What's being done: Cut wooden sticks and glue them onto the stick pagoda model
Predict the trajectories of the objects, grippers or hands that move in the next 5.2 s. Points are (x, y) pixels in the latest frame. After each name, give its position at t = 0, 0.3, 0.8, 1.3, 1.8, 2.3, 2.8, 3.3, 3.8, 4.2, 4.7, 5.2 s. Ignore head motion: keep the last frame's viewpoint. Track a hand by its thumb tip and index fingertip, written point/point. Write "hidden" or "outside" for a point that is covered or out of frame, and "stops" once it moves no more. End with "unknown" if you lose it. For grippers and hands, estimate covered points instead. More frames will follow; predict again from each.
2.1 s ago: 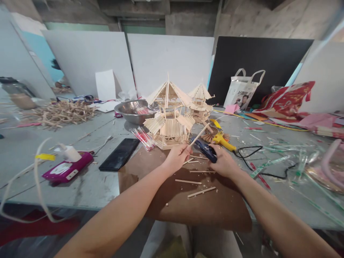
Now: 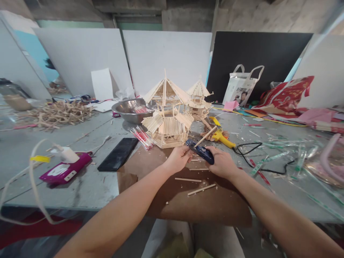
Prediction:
thin wooden stick: (205, 137) (206, 135) (209, 136) (209, 136) (209, 138) (208, 139) (209, 136) (210, 141) (208, 136) (211, 143) (209, 137) (207, 138)
left hand: (195, 151)/(190, 161) (194, 149)/(191, 156) (196, 149)/(194, 156) (195, 150)/(194, 157) (196, 151)/(194, 158) (194, 153)/(193, 162) (194, 150)/(196, 152) (195, 154)/(193, 161) (195, 150)/(197, 153) (197, 155)/(194, 164) (196, 151)/(195, 157) (194, 152)/(193, 161)
right hand: (208, 162)/(204, 150) (208, 160)/(205, 149) (209, 161)/(205, 147) (209, 162)/(206, 150) (209, 162)/(204, 148) (209, 163)/(205, 152) (208, 161)/(205, 148) (208, 164)/(205, 152) (207, 160)/(204, 146) (209, 163)/(204, 150) (209, 162)/(205, 150) (209, 160)/(204, 142)

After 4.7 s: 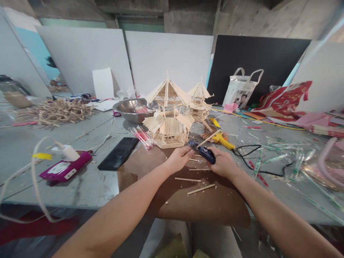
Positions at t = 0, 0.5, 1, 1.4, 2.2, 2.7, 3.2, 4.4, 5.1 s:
blue-handled cutter: (204, 153) (205, 152) (204, 151) (208, 159) stops
thin wooden stick: (209, 138) (208, 139) (199, 139) (201, 152) (200, 155) (210, 154) (204, 152) (198, 141) (193, 137)
thin wooden stick: hidden hidden hidden hidden hidden (192, 154) (189, 160) (188, 164) (188, 164)
left hand: (196, 151)/(195, 157) (195, 153)/(193, 162) (189, 149)/(188, 155) (194, 155)/(193, 156) (196, 156)/(189, 160) (191, 155)/(189, 158) (199, 158)/(199, 158) (194, 151)/(195, 154) (191, 146)/(190, 152)
right hand: (209, 162)/(205, 151) (209, 161)/(204, 143) (205, 154)/(209, 145) (203, 154)/(203, 149) (201, 156)/(207, 160) (209, 149)/(206, 148) (211, 149)/(209, 149) (226, 149)/(227, 144) (213, 150)/(213, 150)

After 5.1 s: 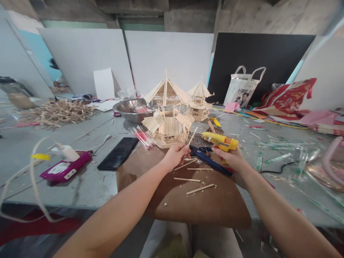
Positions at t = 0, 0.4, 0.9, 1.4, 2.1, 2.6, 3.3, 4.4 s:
yellow hot glue gun: (223, 142) (216, 148) (214, 149) (215, 147) (221, 144) (223, 142) (226, 140) (228, 140)
right hand: (213, 150)/(213, 150) (208, 155)/(205, 150) (207, 157)/(204, 152) (208, 155)/(206, 150) (211, 151)/(209, 148) (213, 148)/(213, 144) (216, 146)/(216, 142) (217, 145)/(218, 143)

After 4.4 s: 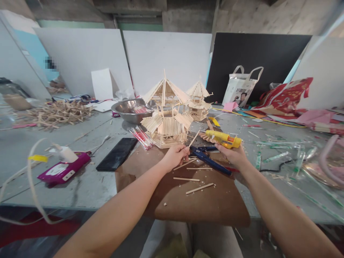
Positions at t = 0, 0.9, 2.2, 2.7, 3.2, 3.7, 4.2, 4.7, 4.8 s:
yellow hot glue gun: (226, 139) (181, 90) (176, 90) (214, 110) (232, 136) stops
thin wooden stick: (194, 139) (155, 122) (154, 121) (153, 111) (159, 105) (160, 100) (161, 97) stops
left hand: (190, 149)/(188, 155) (158, 129)/(162, 136) (158, 129)/(162, 135) (158, 123)/(162, 129) (161, 113)/(161, 118) (162, 109)/(163, 114) (162, 106)/(163, 112) stops
right hand: (216, 144)/(216, 142) (172, 99)/(183, 108) (166, 100)/(179, 107) (205, 115)/(208, 123) (232, 136)/(226, 143) stops

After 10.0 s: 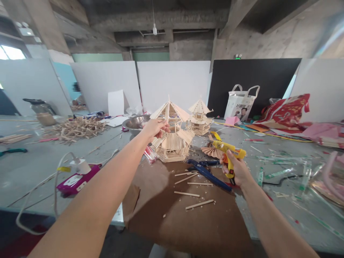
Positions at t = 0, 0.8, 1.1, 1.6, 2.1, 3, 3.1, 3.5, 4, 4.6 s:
left hand: (169, 121)/(170, 126) (169, 112)/(168, 119) (169, 112)/(169, 118) (169, 111)/(168, 118) (168, 111)/(167, 118) (167, 120)/(167, 121) (168, 120)/(168, 122) (168, 120)/(168, 123) (168, 120)/(169, 122) (167, 119)/(167, 117)

